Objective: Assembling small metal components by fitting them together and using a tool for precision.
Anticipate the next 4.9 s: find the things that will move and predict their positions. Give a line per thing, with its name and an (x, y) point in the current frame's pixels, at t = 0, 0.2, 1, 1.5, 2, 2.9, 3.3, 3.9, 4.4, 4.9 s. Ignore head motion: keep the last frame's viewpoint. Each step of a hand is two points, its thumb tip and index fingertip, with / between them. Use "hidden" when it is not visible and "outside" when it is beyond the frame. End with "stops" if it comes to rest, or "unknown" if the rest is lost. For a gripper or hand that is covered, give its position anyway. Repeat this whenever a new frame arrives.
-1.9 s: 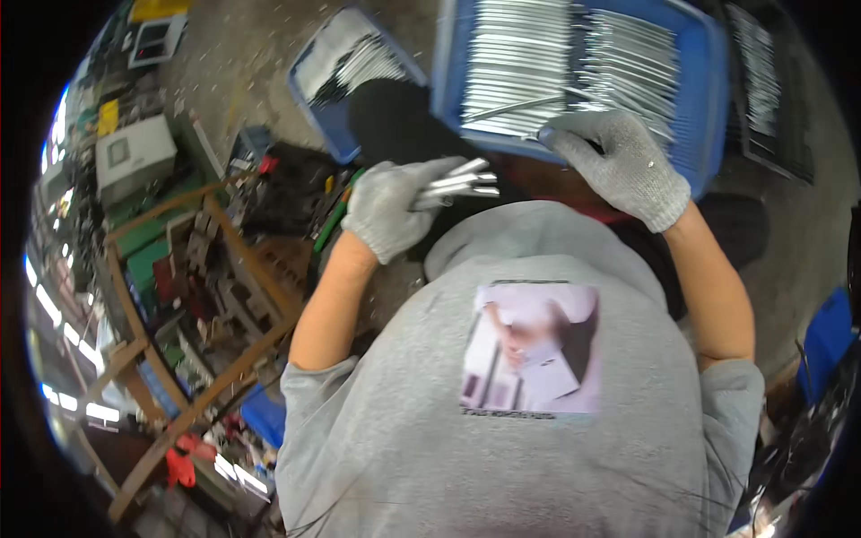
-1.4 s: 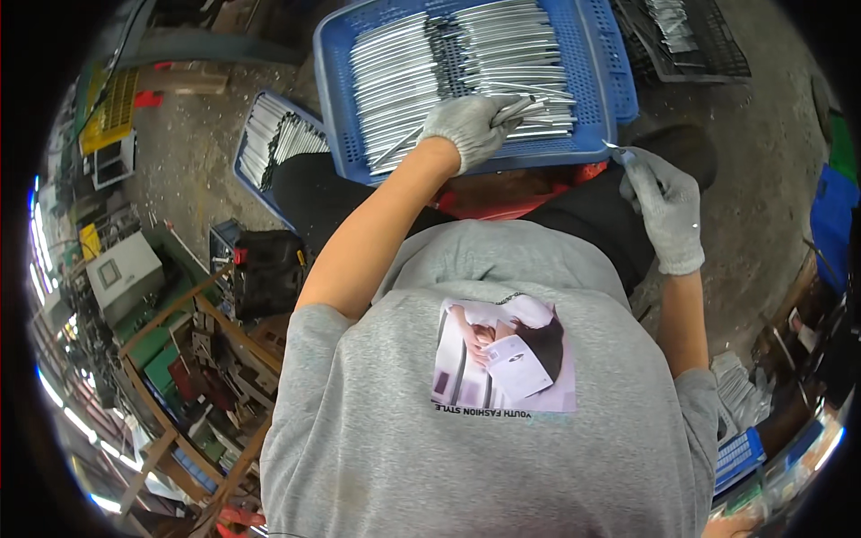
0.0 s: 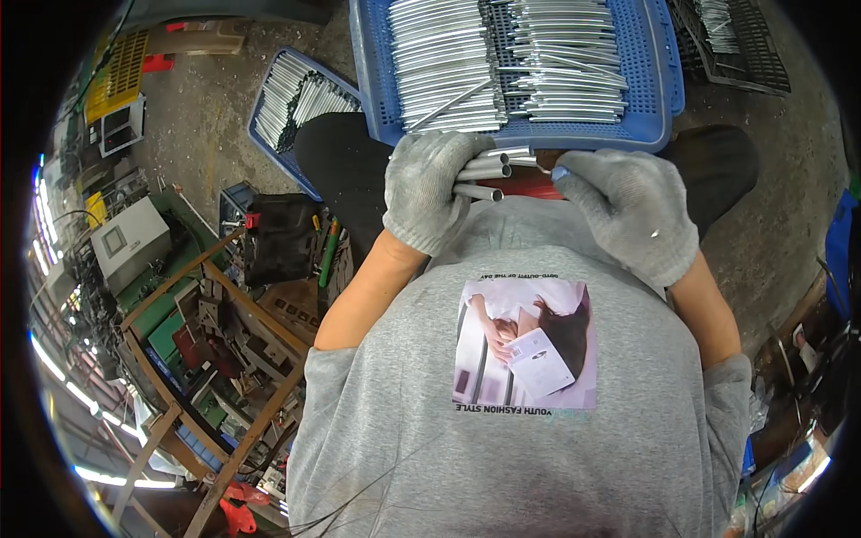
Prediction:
blue-handled deburring tool: (560, 174) (560, 158) (586, 160) (570, 170) (562, 175) (590, 158) (572, 174) (566, 174) (558, 172) (555, 176)
bundle of silver metal tubes: (482, 169) (484, 177) (488, 170) (494, 187) (491, 198) (503, 166) (504, 186) (497, 199) stops
left hand: (481, 171)/(487, 143) (487, 182)/(490, 151) (480, 187)/(479, 163) (486, 197)/(493, 170) (487, 197)/(497, 169) (499, 177)/(501, 157) (495, 196)/(499, 182) (494, 205)/(504, 182) (499, 203)/(501, 179) (490, 199)/(494, 176)
right hand: (571, 180)/(570, 169) (571, 174)/(569, 168) (591, 171)/(593, 159) (580, 177)/(581, 164) (574, 184)/(575, 178) (600, 170)/(599, 158) (584, 178)/(583, 167) (579, 180)/(584, 172) (570, 185)/(579, 184) (566, 189)/(573, 189)

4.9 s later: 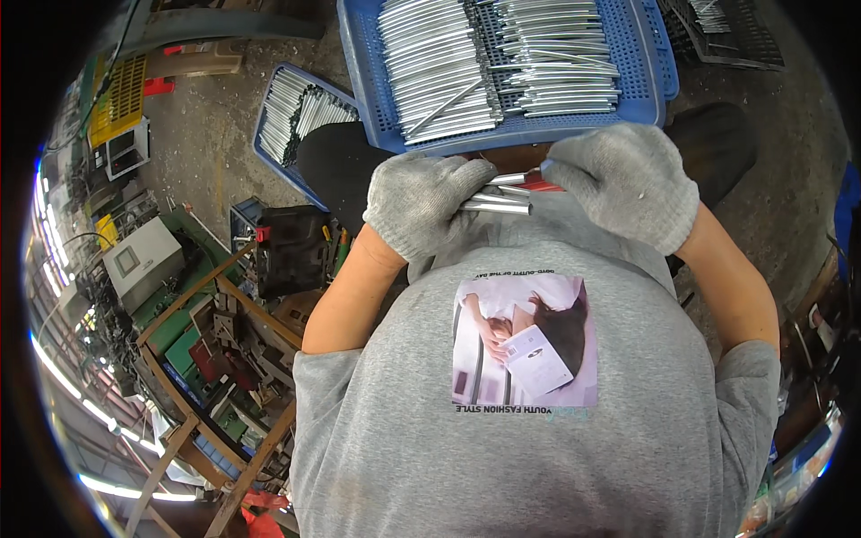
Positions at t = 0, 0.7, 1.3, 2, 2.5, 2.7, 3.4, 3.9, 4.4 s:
blue-handled deburring tool: (548, 167) (602, 126) (656, 148) (615, 148) (603, 162) (595, 163) (617, 148) (597, 149) (580, 153)
bundle of silver metal tubes: (492, 196) (522, 143) (581, 89) (547, 151) (547, 167) (537, 167) (543, 143) (541, 160) (529, 147)
left hand: (486, 195)/(488, 172) (501, 148)/(506, 124) (564, 94)/(569, 80) (541, 154)/(549, 137) (543, 158)/(546, 137) (532, 160)/(535, 140) (523, 150)/(526, 128) (528, 155)/(529, 139) (506, 143)/(514, 122)
right hand: (559, 178)/(568, 178) (611, 134)/(613, 126) (659, 158)/(659, 147) (622, 155)/(622, 143) (611, 178)/(612, 169) (605, 175)/(605, 163) (623, 160)/(623, 153) (605, 166)/(608, 146) (599, 161)/(604, 157)

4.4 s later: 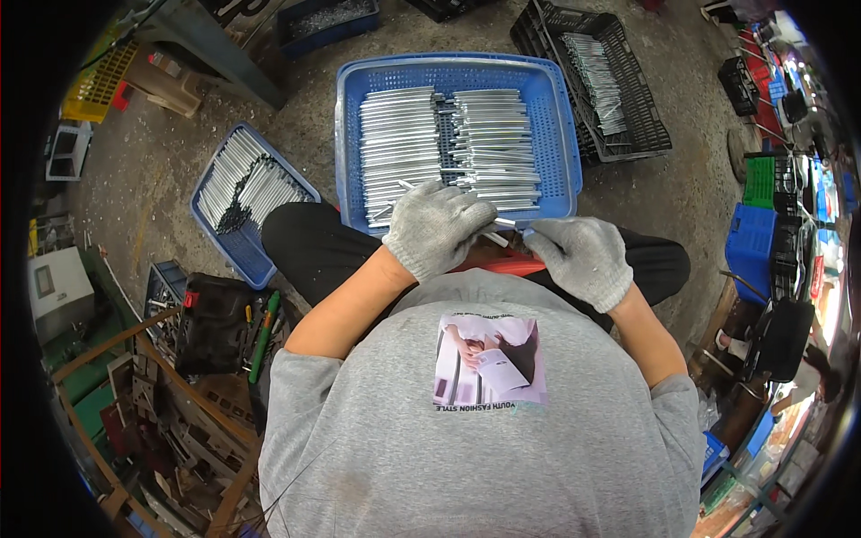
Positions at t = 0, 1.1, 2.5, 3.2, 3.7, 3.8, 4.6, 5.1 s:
blue-handled deburring tool: (529, 234) (566, 225) hidden hidden hidden hidden (394, 313) (386, 329)
bundle of silver metal tubes: (494, 230) (506, 163) hidden hidden hidden hidden hidden hidden
bundle of silver metal tubes: hidden hidden hidden hidden (490, 194) (472, 181) (294, 311) (296, 314)
left hand: (475, 227)/(486, 211) (506, 176)/(502, 162) (466, 231)/(443, 216) (468, 208)/(461, 204) (470, 198)/(469, 194) (465, 188)/(462, 180) (243, 310)/(247, 285) (283, 298)/(287, 273)
right hand: (543, 238)/(545, 236) (564, 230)/(564, 225) (515, 231)/(513, 229) (537, 208)/(538, 221) (532, 204)/(537, 219) (535, 204)/(539, 221) (398, 309)/(393, 304) (394, 324)/(388, 313)

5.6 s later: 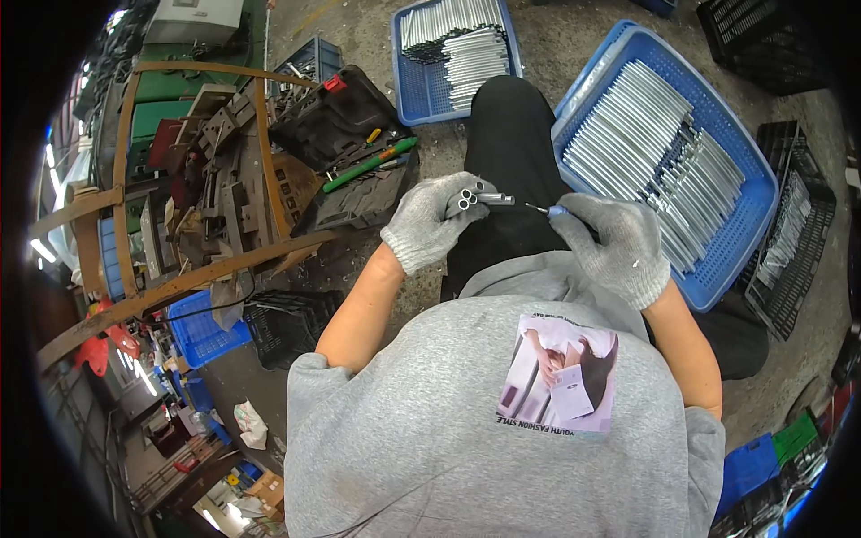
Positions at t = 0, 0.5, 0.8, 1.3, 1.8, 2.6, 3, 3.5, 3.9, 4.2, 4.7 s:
blue-handled deburring tool: (556, 211) (546, 213) (539, 222) (535, 214) (535, 211) (546, 214) (540, 216) (538, 218) (538, 213) (543, 214) (536, 217)
bundle of silver metal tubes: (474, 199) (477, 221) (473, 222) (472, 224) (471, 226) (481, 211) (483, 223) (484, 226) (482, 225) (486, 225) (489, 231)
left hand: (475, 210)/(487, 191) (464, 231)/(489, 211) (469, 228)/(491, 207) (472, 232)/(488, 208) (471, 229)/(487, 208) (476, 223)/(476, 202) (472, 231)/(481, 215) (474, 229)/(486, 213) (472, 227)/(485, 211) (480, 230)/(489, 212) (483, 238)/(488, 222)
right hand: (562, 223)/(567, 221) (555, 218)/(560, 223) (545, 224)/(553, 234) (546, 226)/(550, 229) (542, 227)/(544, 228) (552, 221)/(557, 226) (546, 222)/(554, 226) (550, 230)/(552, 233) (550, 219)/(553, 222) (550, 219)/(555, 223) (546, 226)/(550, 224)

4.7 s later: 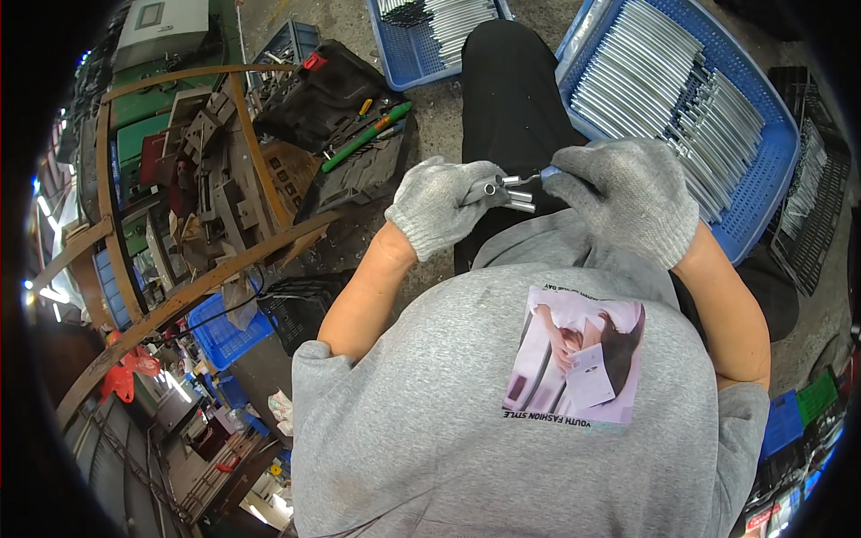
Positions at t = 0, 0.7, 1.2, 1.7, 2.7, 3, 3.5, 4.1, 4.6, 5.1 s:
blue-handled deburring tool: (549, 172) (548, 181) (544, 193) (563, 172) (552, 188) (555, 184) (551, 196) (563, 165) (560, 183) (559, 192)
left hand: (492, 201)/(495, 182) (486, 196)/(499, 177) (485, 196)/(496, 177) (511, 215)/(512, 190) (496, 206)/(506, 183) (496, 206)/(495, 182) (496, 207)/(497, 185) (493, 204)/(497, 181) (495, 199)/(499, 177) (492, 192)/(487, 179)
right hand: (562, 181)/(565, 178) (563, 177)/(570, 185) (555, 193)/(561, 193) (581, 177)/(584, 184) (569, 197)/(579, 197) (574, 190)/(581, 190) (566, 199)/(574, 193) (574, 178)/(579, 183) (573, 193)/(581, 194) (570, 193)/(581, 196)

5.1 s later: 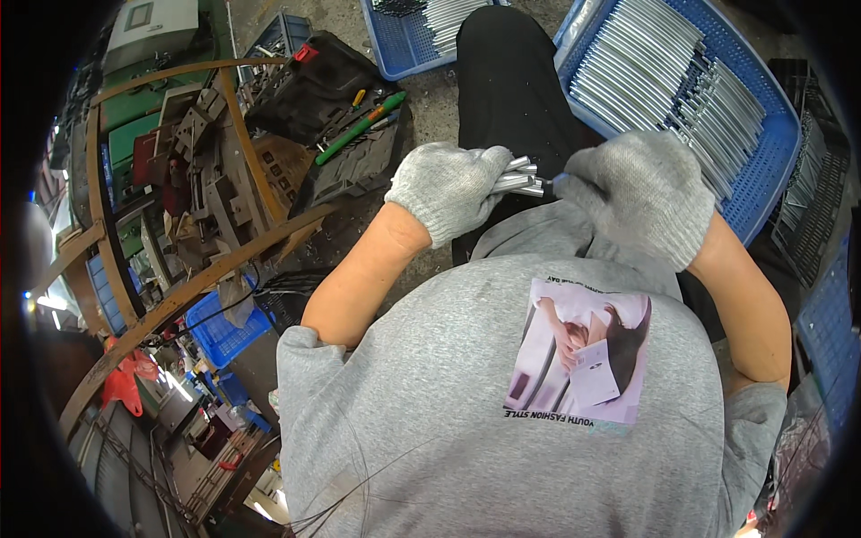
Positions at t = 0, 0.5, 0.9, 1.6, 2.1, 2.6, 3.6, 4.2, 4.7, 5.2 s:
blue-handled deburring tool: (560, 180) (552, 183) (553, 182) (568, 175) (565, 182) (558, 186) (728, 176) (757, 226) (770, 236) (798, 289)
bundle of silver metal tubes: (511, 178) (511, 176) (511, 181) (516, 179) (515, 178) (516, 179) (603, 161) (690, 228) (729, 261) (687, 177)
silver metal tube: hidden hidden hidden hidden hidden hidden hidden (680, 200) (725, 240) (751, 215)
left hand: (489, 180)/(485, 167) (489, 178)/(483, 165) (493, 181)/(484, 173) (496, 183)/(487, 173) (490, 182)/(479, 175) (487, 181)/(477, 173) (609, 165)/(621, 163) (701, 234)/(678, 238) (737, 264)/(712, 264) (693, 194)/(672, 187)
right hand: (572, 180)/(583, 184) (573, 178)/(579, 183) (568, 197)/(575, 198) (578, 175)/(589, 177) (582, 179)/(594, 181) (575, 185)/(583, 182) (730, 179)/(717, 182) (748, 223)/(739, 213) (744, 240)/(749, 213) (789, 257)/(798, 253)

